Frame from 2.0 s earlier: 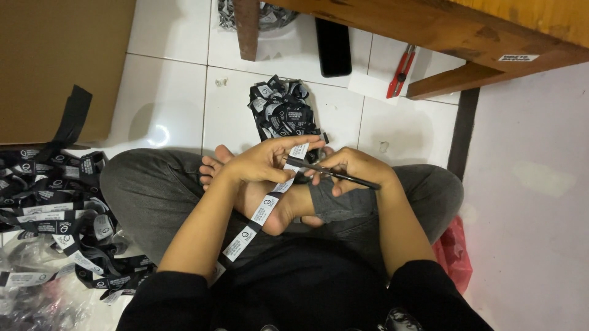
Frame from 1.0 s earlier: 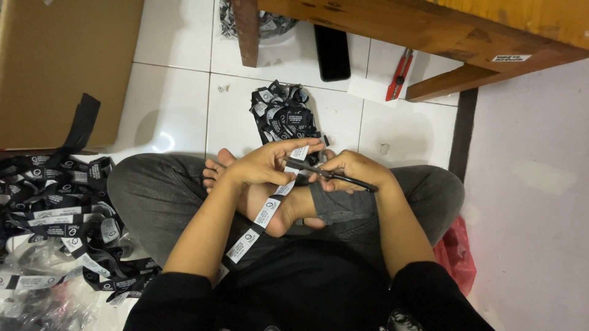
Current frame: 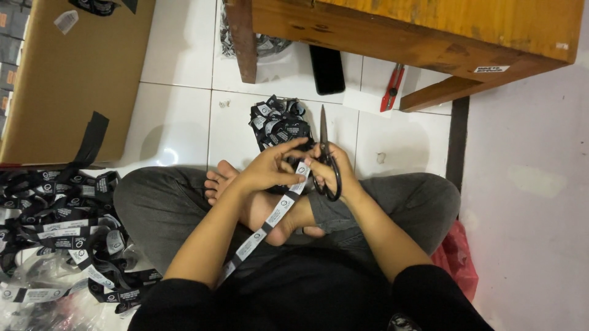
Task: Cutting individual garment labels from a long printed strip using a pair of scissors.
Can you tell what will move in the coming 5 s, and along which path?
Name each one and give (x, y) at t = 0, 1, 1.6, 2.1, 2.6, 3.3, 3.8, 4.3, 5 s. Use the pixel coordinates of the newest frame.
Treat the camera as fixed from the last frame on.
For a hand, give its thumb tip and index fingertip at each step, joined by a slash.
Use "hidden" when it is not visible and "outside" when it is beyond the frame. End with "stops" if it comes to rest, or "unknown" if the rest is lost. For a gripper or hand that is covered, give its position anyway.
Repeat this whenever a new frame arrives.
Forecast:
black scissors: (326, 156) (340, 175) (328, 178) (328, 178) (326, 177) (326, 155) (343, 147) (324, 177) (323, 174)
long black-and-white printed label strip: (279, 210) (270, 197) (273, 203) (274, 204) (274, 203) (278, 196) (282, 192) (270, 185) (275, 191)
left hand: (299, 182)/(304, 138) (284, 172)/(293, 132) (293, 183)/(309, 143) (294, 184)/(310, 145) (294, 184)/(310, 145) (299, 181)/(299, 131) (297, 193)/(311, 170) (289, 166)/(289, 131) (298, 174)/(301, 145)
right hand: (308, 161)/(317, 155) (330, 196)/(332, 188) (327, 199)/(316, 190) (322, 191)/(319, 190) (318, 187)/(322, 190) (310, 156)/(317, 154) (325, 150)/(333, 147) (318, 190)/(317, 183) (320, 183)/(322, 186)

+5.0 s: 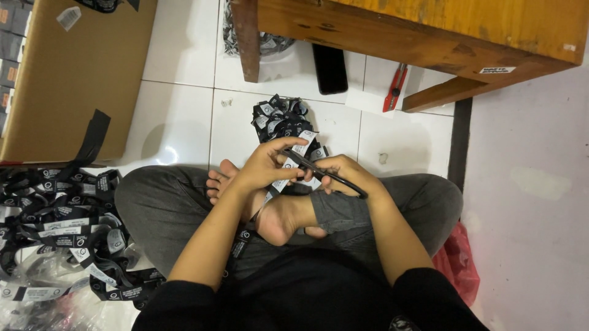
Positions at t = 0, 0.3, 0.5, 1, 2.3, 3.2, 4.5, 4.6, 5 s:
black scissors: (324, 173) (323, 172) (323, 172) (321, 170) (342, 145) (320, 179) (318, 175) (321, 168) (313, 162)
long black-and-white printed label strip: (275, 189) (274, 189) (275, 189) (275, 189) (289, 195) (269, 190) (273, 192) (273, 193) (275, 198)
left hand: (299, 173)/(302, 143) (298, 172)/(301, 141) (298, 171)/(300, 139) (296, 170)/(297, 137) (301, 187)/(314, 153) (281, 174)/(286, 140) (287, 173)/(290, 127) (289, 171)/(277, 109) (294, 175)/(286, 115)
right hand: (321, 182)/(323, 185) (320, 181)/(322, 182) (316, 183)/(323, 183) (310, 187)/(318, 185) (325, 148)/(332, 144) (315, 199)/(302, 181) (309, 185)/(311, 182) (317, 189)/(305, 175) (296, 169)/(302, 165)

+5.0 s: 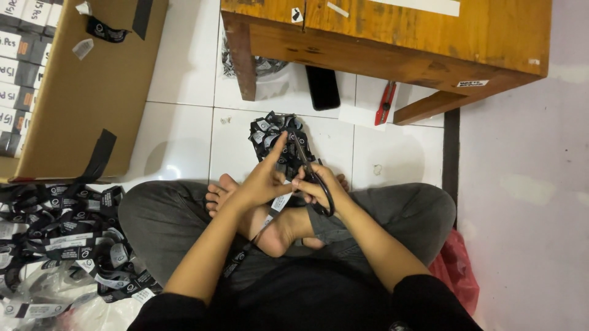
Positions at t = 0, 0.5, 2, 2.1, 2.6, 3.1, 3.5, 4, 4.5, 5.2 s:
black scissors: (310, 175) (331, 161) (365, 154) (374, 151) (366, 153) (361, 154) (357, 157) (361, 159) (343, 159) (360, 158)
long black-and-white printed label strip: (274, 210) (294, 199) (281, 187) (271, 186) (209, 190) (206, 189) (245, 169) (290, 186) (315, 198) (277, 203)
left hand: (292, 188)/(282, 132) (306, 191)/(302, 151) (247, 225)/(247, 199) (207, 243)/(206, 218) outside unknown
right hand: (293, 182)/(300, 179) (318, 163)/(323, 163) (349, 148)/(355, 148) (357, 143)/(364, 144) (351, 147)/(357, 147) (345, 150)/(351, 148) (340, 159)/(348, 155) (345, 159)/(352, 157) (328, 166)/(334, 161) (344, 179)/(343, 152)

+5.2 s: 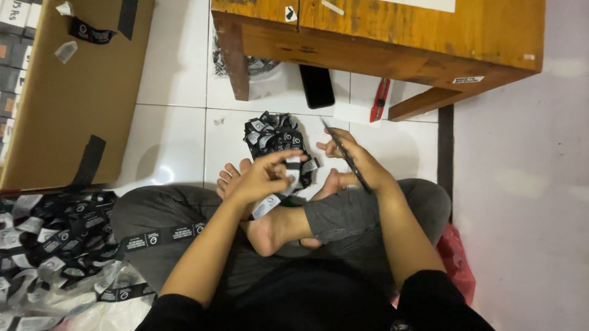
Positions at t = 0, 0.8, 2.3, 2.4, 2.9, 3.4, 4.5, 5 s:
black scissors: (347, 157) (312, 184) (313, 167) (307, 168) (316, 160) (325, 157) (303, 181) (302, 181)
long black-and-white printed label strip: (265, 206) (259, 208) (256, 209) (258, 208) (254, 202) (263, 197) (243, 201) (243, 201)
left hand: (287, 183)/(297, 152) (278, 188)/(286, 158) (282, 186)/(264, 125) (283, 187)/(265, 126) (282, 178)/(284, 162) (278, 190)/(291, 162) (271, 180)/(274, 149) (271, 179)/(274, 149)
right hand: (332, 179)/(330, 152) (309, 207)/(311, 196) (301, 177)/(302, 168) (291, 176)/(297, 170) (302, 166)/(307, 160) (312, 157)/(318, 153) (293, 199)/(307, 196) (289, 193)/(301, 194)

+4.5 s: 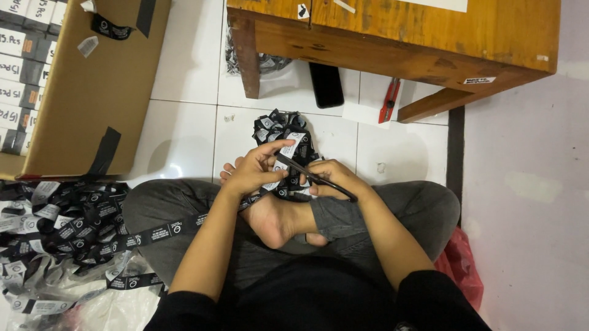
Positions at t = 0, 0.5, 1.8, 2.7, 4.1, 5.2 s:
black scissors: (315, 177) (313, 178) (313, 174) (330, 171) (390, 185) (370, 130)
long black-and-white printed label strip: (254, 196) (254, 196) (208, 210) (216, 216) (328, 250) (296, 149)
left hand: (282, 177)/(286, 146) (282, 176)/(286, 146) (282, 201)/(283, 199) (283, 206)/(289, 201) (347, 237)/(345, 231) (321, 116)/(332, 81)
right hand: (304, 194)/(318, 192) (300, 188)/(312, 190) (302, 187)/(304, 179) (331, 168)/(318, 172) (354, 198)/(376, 178) (367, 142)/(359, 136)

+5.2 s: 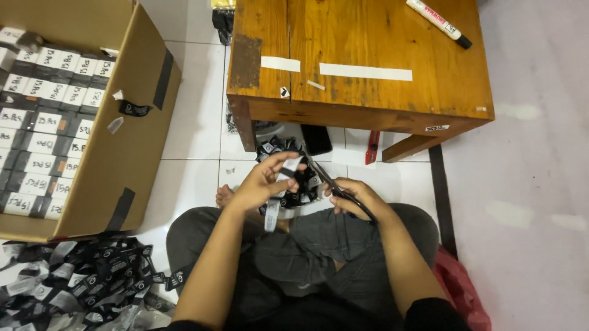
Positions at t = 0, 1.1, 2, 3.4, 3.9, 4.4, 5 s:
black scissors: (337, 189) (331, 202) (331, 198) (328, 191) (308, 206) stops
long black-and-white printed label strip: (271, 213) (284, 229) (285, 228) (261, 219) (253, 222) (257, 224) (258, 225)
left hand: (292, 183)/(298, 154) (297, 208)/(314, 174) (296, 203)/(297, 157) (281, 206)/(291, 187) (274, 202)/(279, 177) (280, 206)/(285, 180) (281, 206)/(286, 181)
right hand: (334, 200)/(329, 194) (323, 229)/(327, 214) (323, 207)/(324, 209) (315, 203)/(318, 187) (307, 230)/(304, 217) (298, 218)/(301, 218) (299, 215)/(308, 221)

